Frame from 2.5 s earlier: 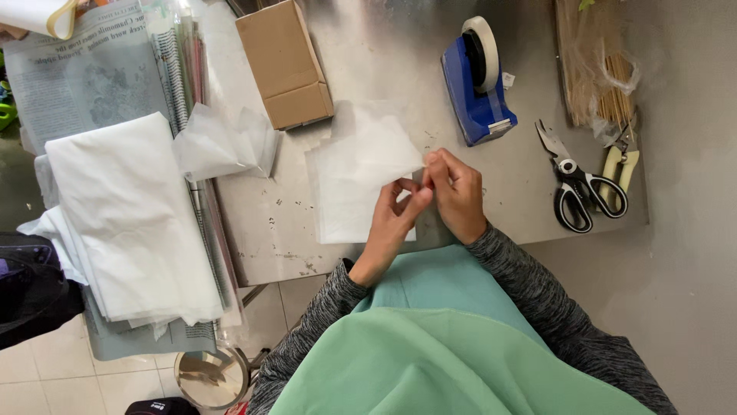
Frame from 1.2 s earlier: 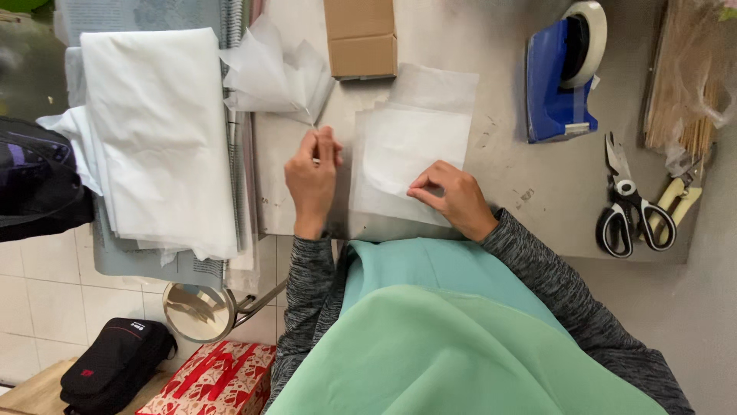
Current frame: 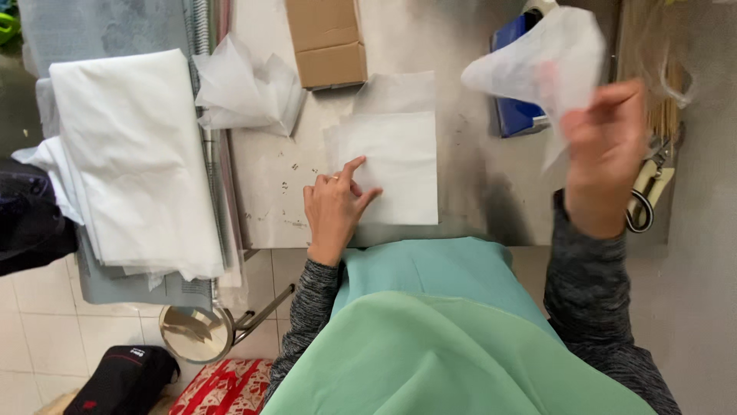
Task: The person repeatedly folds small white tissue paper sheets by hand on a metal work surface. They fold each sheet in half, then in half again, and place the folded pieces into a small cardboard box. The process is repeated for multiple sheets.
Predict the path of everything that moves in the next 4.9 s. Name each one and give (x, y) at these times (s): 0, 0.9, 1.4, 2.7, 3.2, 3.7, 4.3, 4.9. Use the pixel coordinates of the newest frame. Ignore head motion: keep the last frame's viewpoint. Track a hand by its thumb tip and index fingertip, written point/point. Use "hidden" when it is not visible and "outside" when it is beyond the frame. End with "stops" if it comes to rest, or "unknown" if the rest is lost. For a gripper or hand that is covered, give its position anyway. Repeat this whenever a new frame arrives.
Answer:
white tissue paper sheet: (541, 69) (398, 163) (401, 144) (416, 132) (412, 132) (452, 157) (438, 178) (428, 170)
left hand: (380, 193)/(361, 159) (358, 145)/(406, 131) (332, 158)/(405, 141) (389, 134)/(399, 127) (370, 141)/(382, 130) (477, 212)/(481, 126) (451, 175)/(446, 173) (466, 198)/(460, 114)
right hand: (575, 117)/(588, 108) (416, 204)/(394, 176) (441, 151)/(430, 154) (443, 166)/(449, 154) (435, 143)/(434, 142) (440, 177)/(459, 160) (472, 171)/(472, 169) (451, 165)/(458, 163)

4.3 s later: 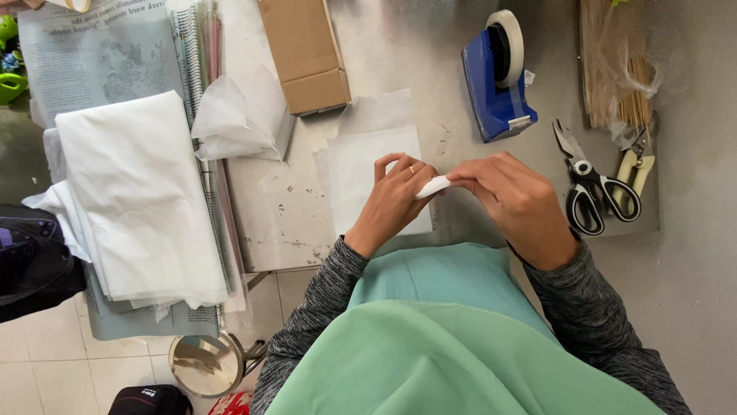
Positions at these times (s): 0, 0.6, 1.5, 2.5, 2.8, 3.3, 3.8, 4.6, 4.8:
white tissue paper sheet: (424, 188) (411, 181) (410, 213) (402, 207) (395, 204) (384, 199) (385, 201) (392, 199) (406, 203)
small piece of clear tape: hidden hidden hidden hidden hidden hidden (516, 114) (513, 169) (491, 167)
left hand: (439, 185)/(434, 184) (448, 204)/(434, 127) (431, 185)/(435, 209) (430, 186)/(429, 189) (422, 182)/(420, 187) (398, 176)/(399, 178) (384, 173)/(386, 175) (397, 171)/(399, 173) (415, 167)/(417, 169)
right hand: (453, 179)/(452, 177) (432, 174)/(438, 173) (441, 184)/(439, 170) (432, 185)/(436, 179) (433, 186)/(439, 189) (526, 114)/(537, 111) (521, 115)/(520, 120) (513, 166)/(521, 164) (494, 174)/(498, 159)

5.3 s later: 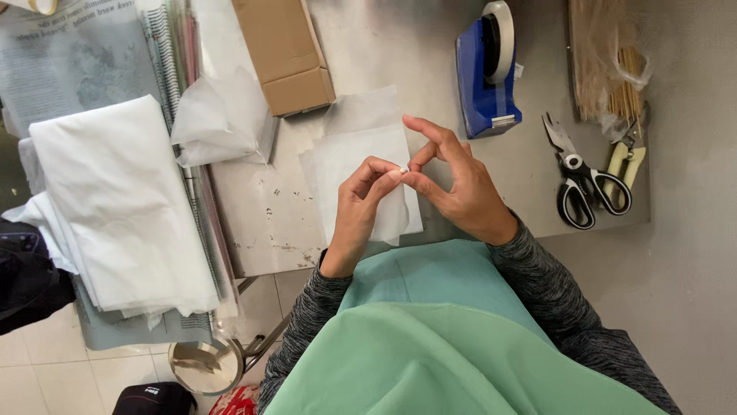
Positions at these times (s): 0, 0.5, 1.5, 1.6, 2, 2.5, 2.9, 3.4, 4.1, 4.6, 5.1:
white tissue paper sheet: (390, 212) (381, 207) (388, 197) (394, 206) (373, 242) (380, 188) (396, 220) (395, 222) (391, 221) (387, 189) (389, 224)
left hand: (398, 172)/(403, 173) (403, 189)/(400, 178) (418, 188)/(409, 177) (413, 180)/(406, 182) (405, 216)/(405, 220) (400, 193)/(389, 155) (416, 183)/(414, 178) (414, 183)/(420, 182) (423, 188)/(422, 189) (419, 197)/(404, 161) (408, 179)/(415, 187)
right hand: (402, 176)/(409, 115) (403, 180)/(398, 159) (412, 178)/(417, 176) (413, 176)/(416, 174) (410, 211)/(414, 209) (414, 175)/(424, 175) (418, 183)/(420, 176) (423, 185)/(422, 174) (422, 181)/(425, 179) (425, 170)/(429, 170) (416, 179)/(416, 177)

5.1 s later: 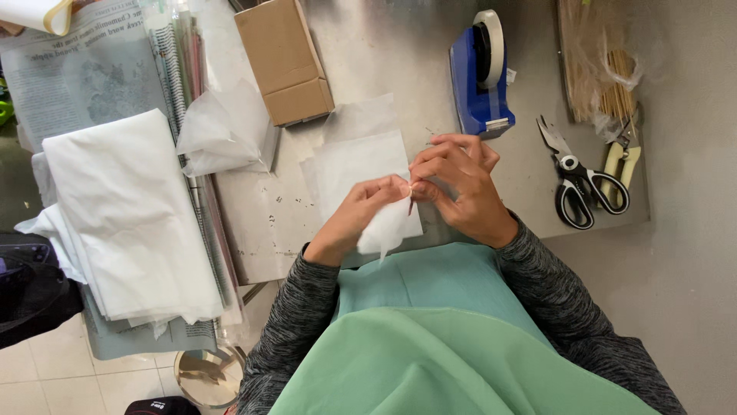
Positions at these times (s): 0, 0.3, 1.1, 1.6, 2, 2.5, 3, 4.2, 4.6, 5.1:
white tissue paper sheet: (386, 226) (383, 194) (313, 166) (224, 134) stops
white tissue paper sheet: hidden hidden (370, 188) (370, 188) (370, 177) (373, 178) (449, 101) (364, 165) (369, 174) (373, 168)
left hand: (404, 183)/(411, 190) (407, 196)/(431, 199) (350, 162)/(350, 156) (230, 155)/(175, 154) (304, 180)/(299, 169) (337, 197)/(339, 189) (368, 213)/(357, 188) (326, 170)/(378, 143) (321, 210)/(386, 165) (362, 167)/(375, 145)
right hand: (411, 181)/(411, 180) (433, 164)/(429, 177) (380, 191)/(384, 190) (368, 235)/(368, 223) (373, 219)/(377, 215) (383, 210)/(396, 201) (487, 104)/(484, 108) (411, 175)/(399, 182) (408, 166)/(397, 176) (429, 147)/(413, 150)

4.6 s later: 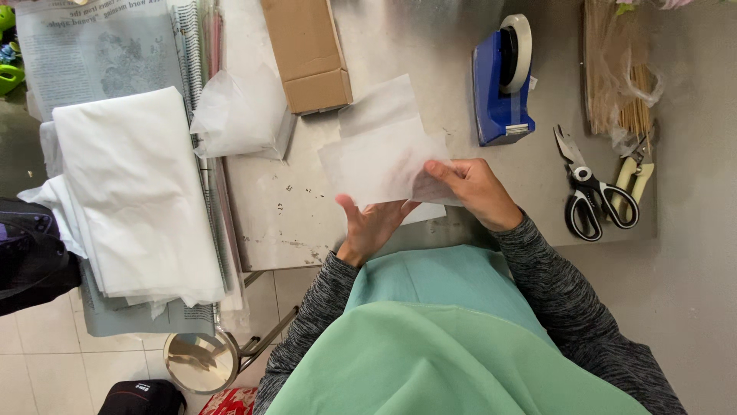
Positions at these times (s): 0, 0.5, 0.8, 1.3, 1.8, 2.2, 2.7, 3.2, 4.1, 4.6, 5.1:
white tissue paper sheet: (386, 167) (389, 161) (397, 140) (396, 140) (411, 142) (443, 135) (423, 185) (418, 159) (404, 185) (397, 188) (388, 183)
left hand: (333, 200)/(402, 160) (379, 160)/(393, 139) (382, 137)/(392, 109) (386, 164)/(420, 155) (369, 170)/(334, 124) (458, 218)/(467, 145) (434, 187)/(435, 177) (348, 151)/(356, 113) (422, 171)/(426, 186) (417, 180)/(422, 190) (412, 171)/(408, 171)
right hand: (426, 162)/(413, 172) (449, 145)/(431, 147) (465, 158)/(451, 155) (413, 175)/(407, 167) (437, 158)/(445, 153) (426, 189)/(436, 179) (444, 179)/(452, 177) (451, 165)/(452, 166) (427, 170)/(431, 166) (421, 172)/(426, 171) (420, 172)/(425, 156)

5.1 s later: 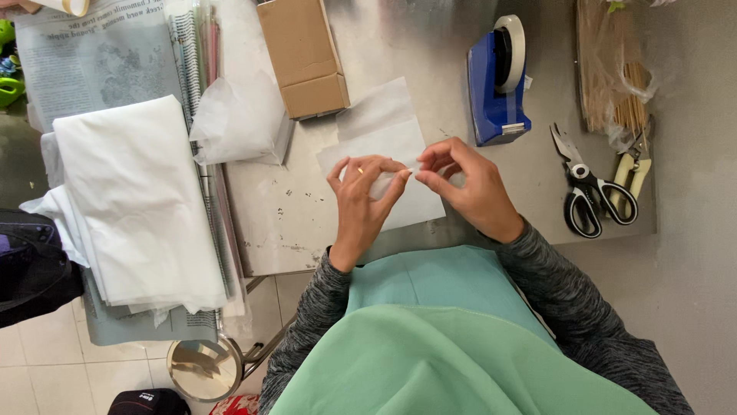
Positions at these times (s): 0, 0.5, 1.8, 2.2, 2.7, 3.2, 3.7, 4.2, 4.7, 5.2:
white tissue paper sheet: (385, 184) (388, 191) (382, 212) (389, 210) (401, 209) (410, 223) (402, 216) (394, 223) (396, 181) (399, 211)
small piece of clear tape: hidden hidden (512, 111) (517, 140) (514, 166) (439, 175) (421, 174) (417, 184) hidden hidden
left hand: (408, 172)/(405, 172) (408, 181)/(410, 174) (379, 169)/(381, 168) (385, 168)/(387, 168) (402, 171)/(400, 170) (423, 175)/(425, 174) (421, 183)/(419, 177) (419, 186)/(420, 186) (426, 190)/(405, 146) (417, 186)/(416, 182)
right hand: (416, 173)/(421, 158) (416, 177)/(423, 179) (514, 116)/(512, 123) (517, 138)/(520, 146) (511, 164)/(522, 166) (439, 180)/(440, 115) (419, 178)/(418, 131) (422, 189)/(414, 173) (424, 174)/(432, 175) (424, 184)/(427, 177)

